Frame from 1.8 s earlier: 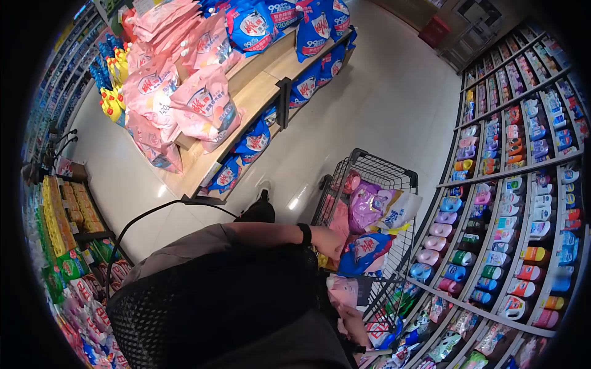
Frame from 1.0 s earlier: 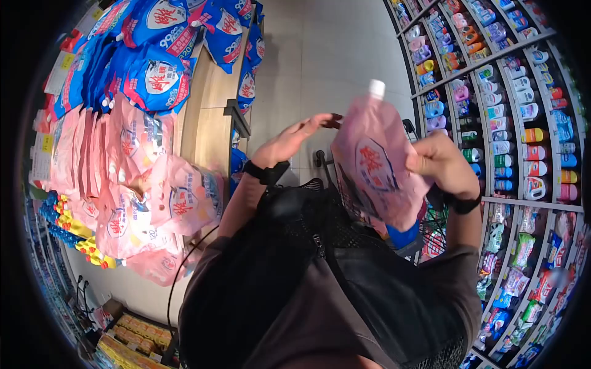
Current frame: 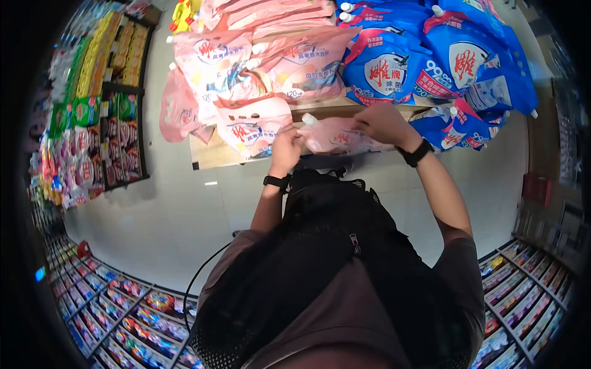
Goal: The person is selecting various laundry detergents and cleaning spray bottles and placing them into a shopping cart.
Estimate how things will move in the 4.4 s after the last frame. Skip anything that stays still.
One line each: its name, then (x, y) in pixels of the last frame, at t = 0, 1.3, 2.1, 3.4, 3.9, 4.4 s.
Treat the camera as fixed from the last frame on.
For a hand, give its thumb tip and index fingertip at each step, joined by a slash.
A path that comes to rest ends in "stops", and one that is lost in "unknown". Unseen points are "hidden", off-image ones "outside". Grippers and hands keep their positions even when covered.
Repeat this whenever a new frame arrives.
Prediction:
pink spouted detergent pouch: (337, 136) (386, 65) stops
blue spouted detergent pouch: (268, 295) (268, 295) (302, 299) (355, 199) (390, 127) (410, 103)
left hand: (303, 137)/(302, 127) (375, 211)/(383, 208) (284, 305)/(286, 304) (347, 211)/(349, 205) (411, 117)/(399, 115) (427, 98)/(426, 86)
right hand: (354, 125)/(363, 124) (326, 268)/(330, 267) (280, 302)/(282, 302) (367, 231)/(370, 235) (425, 129)/(426, 127) (446, 103)/(445, 88)

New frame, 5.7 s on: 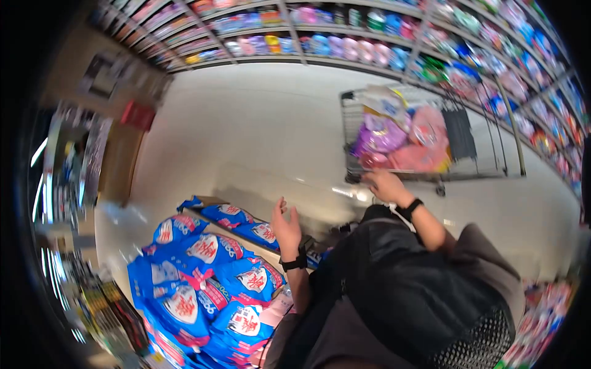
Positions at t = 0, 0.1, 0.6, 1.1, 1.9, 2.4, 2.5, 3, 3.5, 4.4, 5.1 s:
metal shopping cart: (420, 134) (420, 134) (418, 135) (420, 138) (418, 140) (419, 144) (415, 141) (401, 126) (376, 110) (338, 103) (358, 105)
pink floral detergent bag: (416, 159) (416, 159) (416, 159) (416, 159) (416, 159) (412, 167) (410, 168) (408, 153) (390, 133) (368, 112) (389, 109)
left hand: (294, 207)/(282, 197) (307, 205)/(296, 194) (391, 208)/(381, 201) (407, 215)/(397, 211) (449, 144)/(443, 129) (449, 160)/(448, 154) (449, 163)/(444, 155) (452, 147)/(440, 138) (426, 111)/(414, 108) (394, 72)/(383, 78) (424, 70)/(415, 77)
right hand: (371, 185)/(366, 176) (384, 180)/(379, 165) (457, 171)/(453, 166) (469, 170)/(465, 164) (524, 160)/(531, 160) (527, 134)/(525, 143) (526, 128)/(525, 137) (506, 84)/(508, 91) (455, 34)/(462, 40) outside outside

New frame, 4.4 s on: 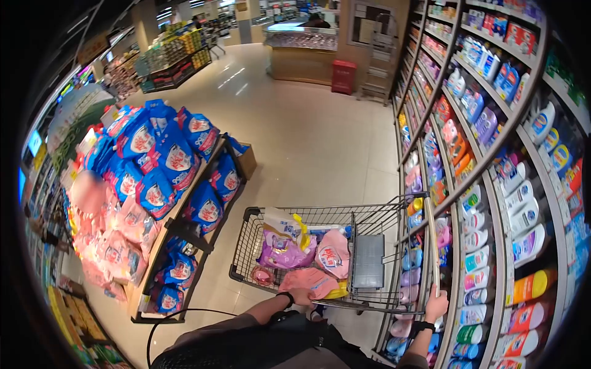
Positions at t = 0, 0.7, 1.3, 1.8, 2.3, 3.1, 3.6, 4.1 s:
metal shopping cart: (328, 254) (322, 300) (323, 340) (298, 346) (254, 357) outside outside outside
pink floral detergent bag: (309, 282) (313, 312) (335, 348) (324, 347) (283, 363) outside outside outside
left hand: (312, 306)/(313, 294) (322, 343)/(318, 331) outside/(348, 363) (346, 368)/(336, 359) outside outside outside outside
right hand: (436, 282)/(438, 293) (438, 296)/(442, 300) (437, 299)/(442, 290) (395, 281)/(402, 273) (306, 280)/(322, 265) (229, 321)/(232, 315) (219, 357)/(220, 352) outside/(168, 367)

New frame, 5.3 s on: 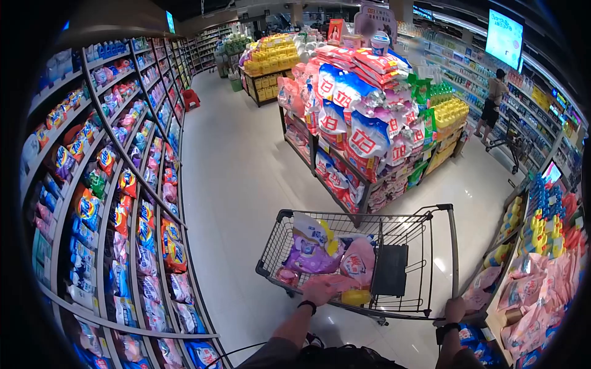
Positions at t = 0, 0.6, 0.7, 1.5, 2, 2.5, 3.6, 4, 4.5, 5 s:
metal shopping cart: (351, 260) (316, 199) (314, 184) (293, 146) (277, 135) (269, 118) (252, 90) (250, 77) (246, 93) (246, 93)
pink floral detergent bag: (331, 284) (299, 218) (296, 204) (277, 159) (262, 143) (254, 128) (236, 103) (235, 73) (260, 55) (299, 59)
left hand: (337, 287)/(327, 282) (294, 218)/(293, 217) (288, 201)/(289, 202) (269, 158)/(270, 159) (259, 143)/(261, 145) (249, 129)/(251, 131) (240, 98)/(238, 102) (234, 69)/(233, 70) (260, 48)/(259, 49) (297, 51)/(297, 51)
right hand: (452, 299)/(454, 299) (402, 243)/(404, 245) (393, 222)/(394, 224) (329, 184)/(329, 188) (301, 165)/(300, 169) (285, 139)/(284, 143) (269, 99)/(272, 100) (266, 83)/(273, 82) (257, 62)/(263, 58) (304, 63)/(303, 65)

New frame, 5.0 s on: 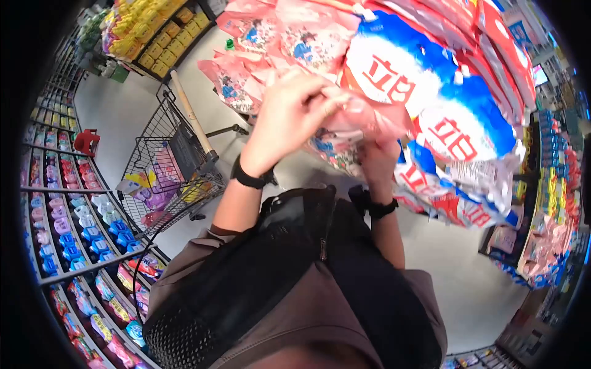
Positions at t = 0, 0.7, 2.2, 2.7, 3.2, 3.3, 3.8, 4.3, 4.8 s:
pink floral detergent bag: (351, 129) (271, 121) (283, 93) (235, 105) (175, 154) (181, 162) (170, 195) (131, 256) (137, 232)
left hand: (337, 99)/(327, 92) (253, 108)/(251, 104) (278, 90)/(274, 101) (208, 128)/(213, 109) (164, 171)/(165, 165) (165, 178)/(164, 174) (156, 218)/(154, 214) (124, 267)/(127, 267) (126, 246)/(127, 246)
right hand: (361, 123)/(357, 129) (289, 127)/(289, 125) (301, 100)/(297, 111) (250, 98)/(251, 103) (189, 128)/(186, 126) (193, 134)/(190, 133) (182, 180)/(179, 174) (129, 240)/(130, 234) (136, 218)/(138, 210)

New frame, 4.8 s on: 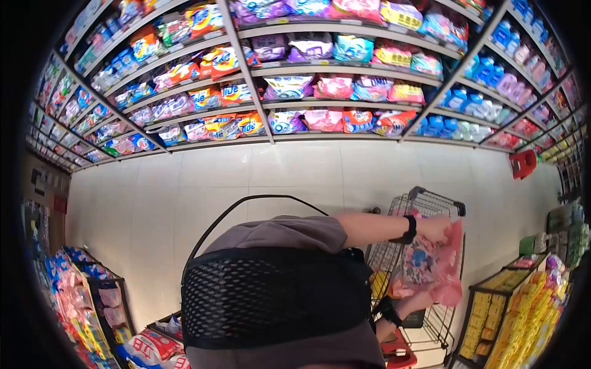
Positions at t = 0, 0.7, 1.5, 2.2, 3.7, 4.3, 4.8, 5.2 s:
metal shopping cart: (416, 268) (443, 245) (464, 266) (481, 281) (494, 284) stops
pink floral detergent bag: (432, 261) (457, 228) (457, 250) (475, 274) hidden hidden hidden hidden
pink floral detergent bag: outside outside outside outside (406, 356) outside outside outside
left hand: (446, 239)/(444, 235) (446, 206)/(443, 205) (460, 234)/(463, 229) (481, 266)/(482, 260) (410, 353)/(407, 349) outside outside outside
right hand: (436, 277)/(438, 277) (476, 249)/(474, 246) (451, 351)/(453, 355) (392, 314)/(386, 314) (386, 358)/(384, 357) outside outside outside

